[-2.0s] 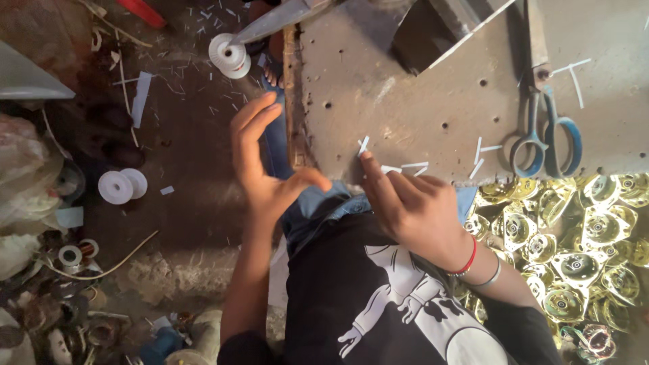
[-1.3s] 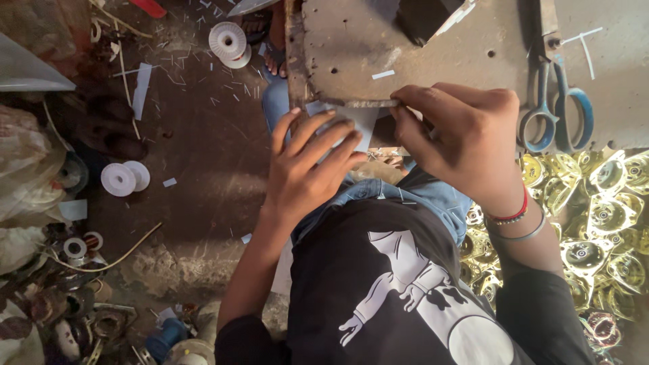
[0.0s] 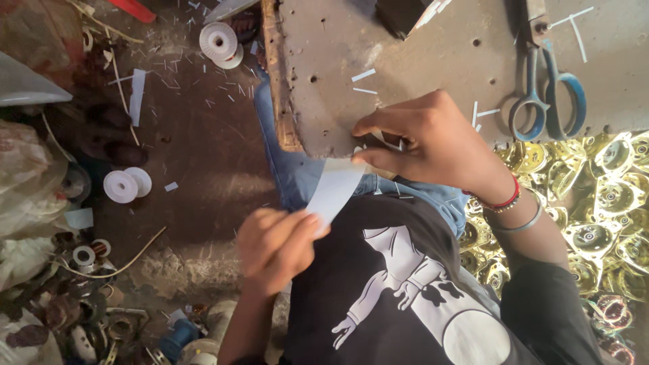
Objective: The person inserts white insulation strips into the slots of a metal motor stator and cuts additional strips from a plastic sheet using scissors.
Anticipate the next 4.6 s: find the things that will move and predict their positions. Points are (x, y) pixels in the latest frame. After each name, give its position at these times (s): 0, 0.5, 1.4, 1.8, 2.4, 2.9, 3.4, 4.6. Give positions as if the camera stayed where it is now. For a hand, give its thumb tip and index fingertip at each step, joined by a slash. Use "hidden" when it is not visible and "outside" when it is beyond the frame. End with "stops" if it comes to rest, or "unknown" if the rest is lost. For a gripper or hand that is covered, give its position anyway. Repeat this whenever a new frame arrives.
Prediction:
long white plastic sheet: (337, 187) (405, 113) (462, 77) (489, 68) (515, 123) (461, 139) (472, 121) (462, 98)
small folded white insulation piece: hidden (482, 144) (416, 146) (419, 139) (407, 136) hidden hidden (453, 160)
left hand: (312, 219)/(306, 221) (347, 152)/(350, 139) (399, 143)/(402, 120) (407, 141)/(409, 128) (394, 133)/(391, 129) (419, 156)/(423, 139) (420, 168)/(420, 162) (431, 167)/(435, 155)
right hand: (363, 155)/(363, 133) (479, 143)/(504, 130) (425, 150)/(436, 141) (430, 141)/(442, 138) (435, 151)/(433, 146) (413, 204)/(413, 190) (439, 192)/(451, 194) (465, 172)/(480, 169)

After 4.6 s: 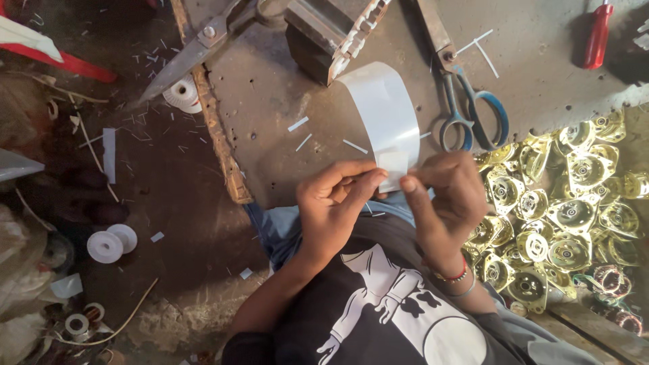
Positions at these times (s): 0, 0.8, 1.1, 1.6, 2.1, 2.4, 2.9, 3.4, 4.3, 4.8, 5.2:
long white plastic sheet: (385, 112) (388, 115) (386, 113) (390, 119) (396, 114) (405, 102) (414, 95) (402, 115) (395, 114) outside (330, 21)
small folded white insulation piece: (392, 167) (396, 161) (395, 159) (396, 164) (400, 174) (401, 175) (400, 164) (397, 164) (390, 155) (362, 88) (341, 95)
blue-handled scissors: (449, 63) (449, 63) (449, 63) (449, 63) (449, 63) (449, 63) (449, 63) (449, 63) (457, 85) (461, 147) (447, 166)
left hand: (377, 178)/(378, 165) (381, 177)/(384, 167) (381, 176)/(383, 166) (383, 181)/(384, 168) (384, 184)/(389, 176) (386, 184)/(389, 176) (385, 174)/(387, 164) (385, 172)/(386, 161) (381, 160)/(380, 158) (353, 100)/(351, 93) (334, 107)/(336, 102)
right hand: (404, 176)/(417, 171) (416, 164)/(418, 153) (416, 163)/(416, 151) (416, 168)/(419, 153) (413, 169)/(415, 165) (415, 170)/(416, 170) (411, 159)/(412, 165) (410, 161)/(408, 162) (455, 148)/(464, 128) (436, 202)/(435, 176) (435, 217)/(417, 205)

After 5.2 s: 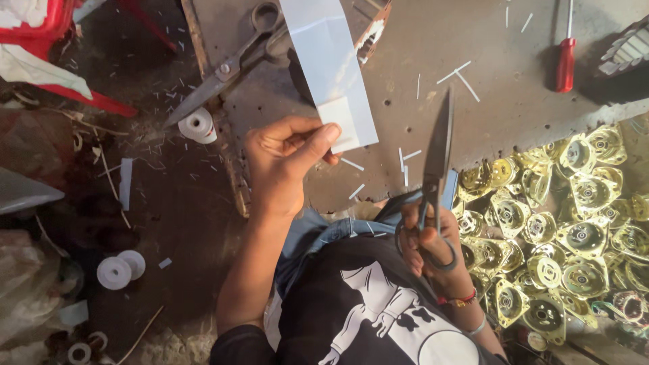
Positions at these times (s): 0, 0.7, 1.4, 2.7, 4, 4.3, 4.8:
long white plastic sheet: (327, 61) (314, 92) (332, 99) (333, 108) (420, 93) (429, 94) (431, 98)
small folded white insulation piece: (338, 123) (325, 142) (338, 145) (335, 141) (378, 249) hidden hidden
blue-handled scissors: (433, 185) (368, 214) (366, 204) (368, 203) (415, 195) (416, 200) (416, 202)
left hand: (331, 132)/(333, 128) (320, 150)/(321, 149) (333, 153)/(333, 155) (331, 150)/(330, 152) (347, 248)/(352, 239) (389, 364)/outside outside
right hand: (429, 236)/(413, 226) (382, 270)/(359, 230) (373, 259)/(358, 225) (356, 246)/(372, 241) (389, 238)/(396, 228) stops

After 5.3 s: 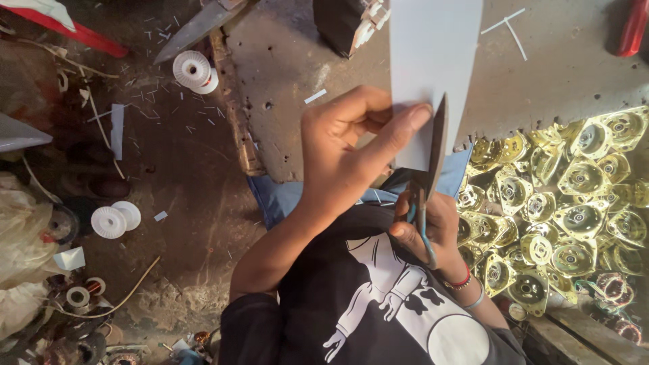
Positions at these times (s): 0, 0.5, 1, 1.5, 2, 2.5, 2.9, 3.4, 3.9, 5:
long white plastic sheet: (432, 66) (421, 77) (427, 78) (410, 91) (406, 96) (416, 132) (415, 144) (356, 118) (354, 131) (458, 111)
blue-handled scissors: (424, 188) (421, 187) (423, 185) (419, 190) (423, 177) (427, 189) (429, 177) (571, 93) (562, 34) (562, 34)
left hand: (419, 117)/(416, 114) (412, 122)/(411, 126) (417, 129)/(415, 129) (411, 138)/(404, 148) (411, 126)/(412, 124) (420, 148)/(413, 155) (423, 155)/(414, 167) (372, 139)/(369, 134) (365, 145)/(363, 139) (375, 129)/(388, 126)
right hand: (390, 232)/(402, 212) (390, 231)/(399, 208) (394, 226)/(401, 212) (387, 225)/(397, 205) (386, 214)/(398, 213) (393, 218)/(399, 205) (391, 210)/(394, 203) (500, 148)/(577, 118) (493, 332)/(510, 331) (517, 129)/(503, 119)

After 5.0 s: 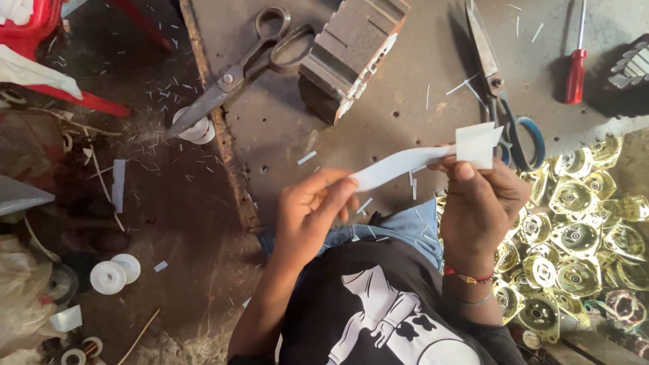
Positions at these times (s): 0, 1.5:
long white plastic sheet: (416, 159) (407, 145)
small folded white insulation piece: (475, 145) (386, 166)
left hand: (346, 182)/(358, 178) (350, 179)/(350, 162)
right hand: (469, 169)/(456, 161) (387, 176)/(397, 173)

